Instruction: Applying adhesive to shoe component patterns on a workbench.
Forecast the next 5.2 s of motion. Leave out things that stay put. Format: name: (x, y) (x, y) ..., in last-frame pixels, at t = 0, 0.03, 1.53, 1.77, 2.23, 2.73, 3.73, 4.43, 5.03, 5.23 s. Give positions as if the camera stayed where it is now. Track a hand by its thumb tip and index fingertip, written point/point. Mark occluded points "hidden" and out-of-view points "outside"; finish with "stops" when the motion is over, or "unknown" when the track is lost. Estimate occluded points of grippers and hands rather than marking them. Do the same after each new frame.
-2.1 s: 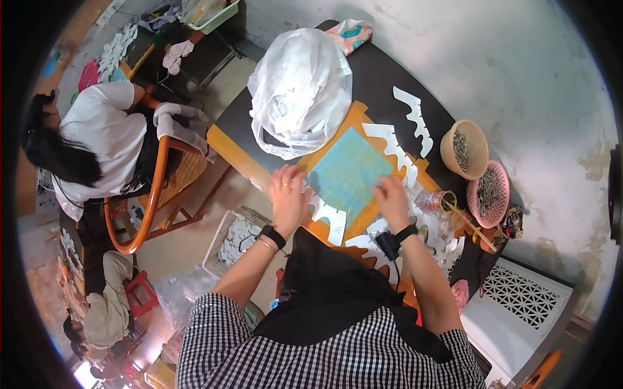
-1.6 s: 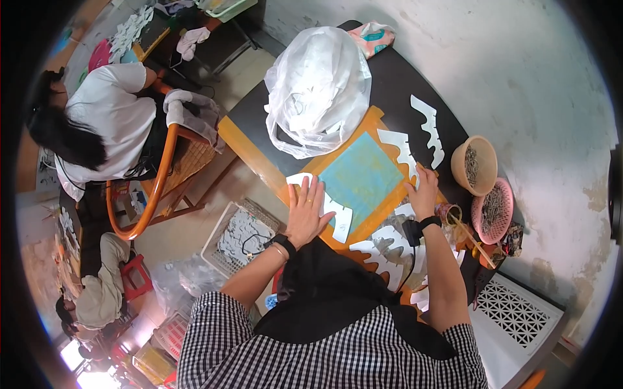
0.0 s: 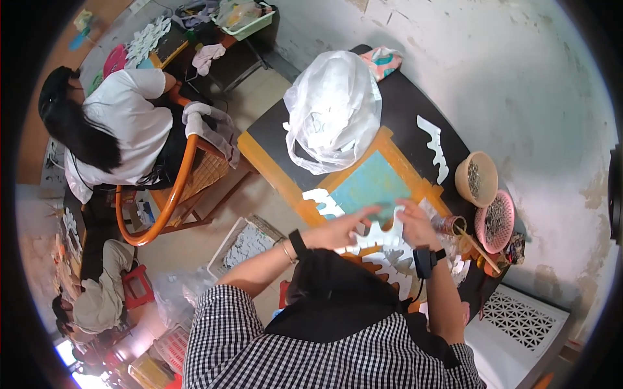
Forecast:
white scalloped shoe piece: (377, 234) (373, 232) (367, 204) (372, 199) stops
white scalloped shoe piece: (436, 147) (436, 147) (433, 145) (432, 148) (428, 185) (406, 181) (394, 179) stops
left hand: (358, 241)/(382, 222) (353, 234)/(375, 217) (346, 187)/(354, 176) (370, 186)/(376, 165) (396, 192)/(404, 185) (376, 173)/(387, 172) (372, 167)/(381, 160) (373, 183)/(384, 162) (380, 176)/(387, 156) (351, 196)/(361, 179)
right hand: (399, 214)/(394, 205) (401, 211)/(397, 201) (427, 176)/(439, 169) (424, 176)/(431, 170) (411, 202)/(415, 192) (415, 202)/(413, 192) (389, 220)/(398, 207) (388, 216)/(393, 197) (387, 220)/(392, 206) (390, 219)/(392, 208)

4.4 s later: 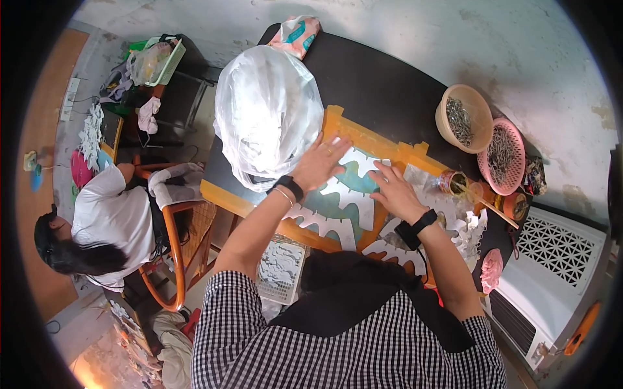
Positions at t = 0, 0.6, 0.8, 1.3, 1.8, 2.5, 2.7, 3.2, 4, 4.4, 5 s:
pile of white shoe pieces with metal rings: (471, 233) (471, 233) (471, 233) (471, 233) (471, 233) (471, 233) (471, 233) (471, 233) (471, 233) (471, 233) (456, 236)
left hand: (345, 168)/(348, 141) (346, 162)/(346, 137) (324, 197)/(326, 176) (292, 211)/(288, 201) (296, 208)/(298, 195) (344, 241)/(349, 219) (345, 245)/(352, 224) (358, 246)/(370, 223) (391, 195)/(399, 181) (393, 193)/(400, 174) (437, 268)/(452, 256)
right hand: (375, 197)/(372, 175) (376, 200)/(376, 182) (378, 200)/(377, 186) (355, 245)/(351, 237) (355, 245)/(352, 236) (366, 230)/(367, 219) (368, 213)/(368, 206) (406, 244)/(406, 235) (447, 224)/(449, 214) (450, 234)/(457, 217) (463, 217)/(468, 211)

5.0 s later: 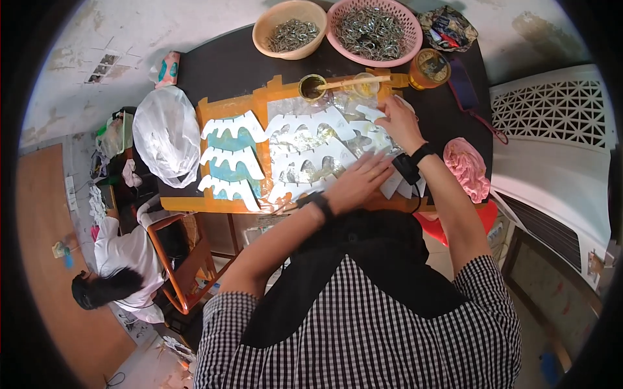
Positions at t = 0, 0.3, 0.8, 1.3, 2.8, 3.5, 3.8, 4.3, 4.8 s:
white shoe piece with metal rings: hidden hidden (367, 141) (379, 145) (378, 180) (387, 195) (382, 197) (387, 208) (380, 213)
pile of white shoe pieces with metal rings: (387, 146) (387, 142) (397, 140) (403, 142) (414, 161) stops
left hand: (375, 192)/(387, 170) (387, 193)/(399, 164) (384, 160)/(385, 147) (382, 154)/(381, 147) (382, 171)/(370, 149) (378, 199)/(384, 190) (374, 200)/(375, 194) (376, 209)/(376, 204) (377, 214)/(379, 202)
right hand: (380, 121)/(384, 111) (386, 126)/(384, 118) (409, 145)/(412, 129) (409, 153)/(417, 139) (392, 199)/(394, 185) (390, 203)/(394, 193) (388, 203)/(390, 194) (392, 212)/(391, 204) (387, 218)/(388, 211)

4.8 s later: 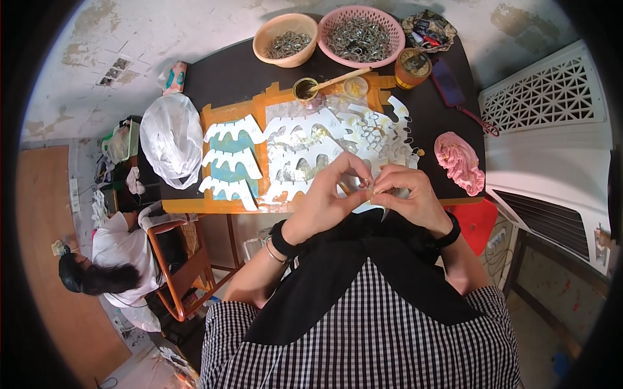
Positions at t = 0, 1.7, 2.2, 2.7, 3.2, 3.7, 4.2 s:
white shoe piece with metal rings: (368, 194) (378, 153) (374, 156) (365, 159) stops
left hand: (366, 195)/(366, 182) (381, 171)/(375, 171) (381, 167)/(374, 174) (366, 148)/(365, 159) (358, 145)/(356, 150) (364, 156)/(349, 139) (359, 147)/(345, 133)
right hand: (375, 200)/(376, 193) (392, 161)/(389, 164) (383, 162)/(384, 166) (373, 169)/(378, 171) (387, 156)/(379, 158) (380, 168)/(380, 153) (395, 160)/(390, 158)

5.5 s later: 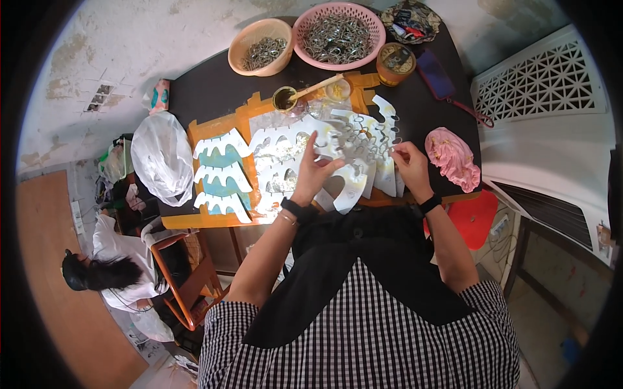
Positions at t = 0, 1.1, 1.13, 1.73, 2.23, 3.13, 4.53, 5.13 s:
white shoe piece with metal rings: (349, 161) (373, 161) (373, 161) (367, 154) (367, 157) hidden hidden hidden
left hand: (341, 163)/(314, 133) (376, 161)/(355, 135) (374, 161)/(354, 136) (374, 157)/(349, 128) (374, 161)/(351, 128) (377, 149)/(371, 138) (370, 133)/(373, 129) (369, 128)/(368, 123)
right hand: (391, 154)/(395, 150) (397, 164)/(406, 147) (399, 159)/(407, 144) (382, 186)/(375, 180) (387, 176)/(381, 173) (404, 177)/(395, 164) (404, 173)/(406, 166) (416, 164)/(415, 161)

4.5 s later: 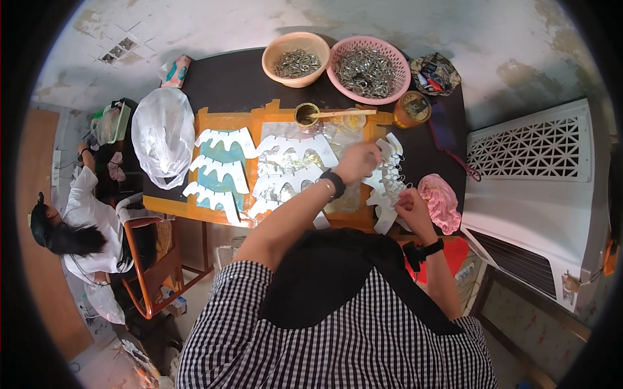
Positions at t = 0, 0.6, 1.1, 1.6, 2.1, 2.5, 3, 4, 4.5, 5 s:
wooden glue brush: (343, 114) (343, 114) (351, 112) (336, 117) (366, 119) (374, 128) (387, 121) (291, 202) (292, 198) (297, 195)
left hand: (374, 165)/(378, 162) (374, 160)/(374, 156) (322, 141)/(297, 124) (326, 133)/(307, 113) (324, 132)/(308, 113) (324, 131)/(307, 112) (304, 137)/(284, 116) (268, 232)/(272, 213) stops
right hand: (395, 208)/(398, 201) (408, 202)/(408, 199) (372, 143)/(376, 130) (336, 118)/(336, 118) (387, 115)/(375, 118) (389, 126)/(382, 129) (428, 130)/(416, 120) (319, 196)/(319, 199) (314, 189)/(314, 193) (314, 185)/(316, 189)

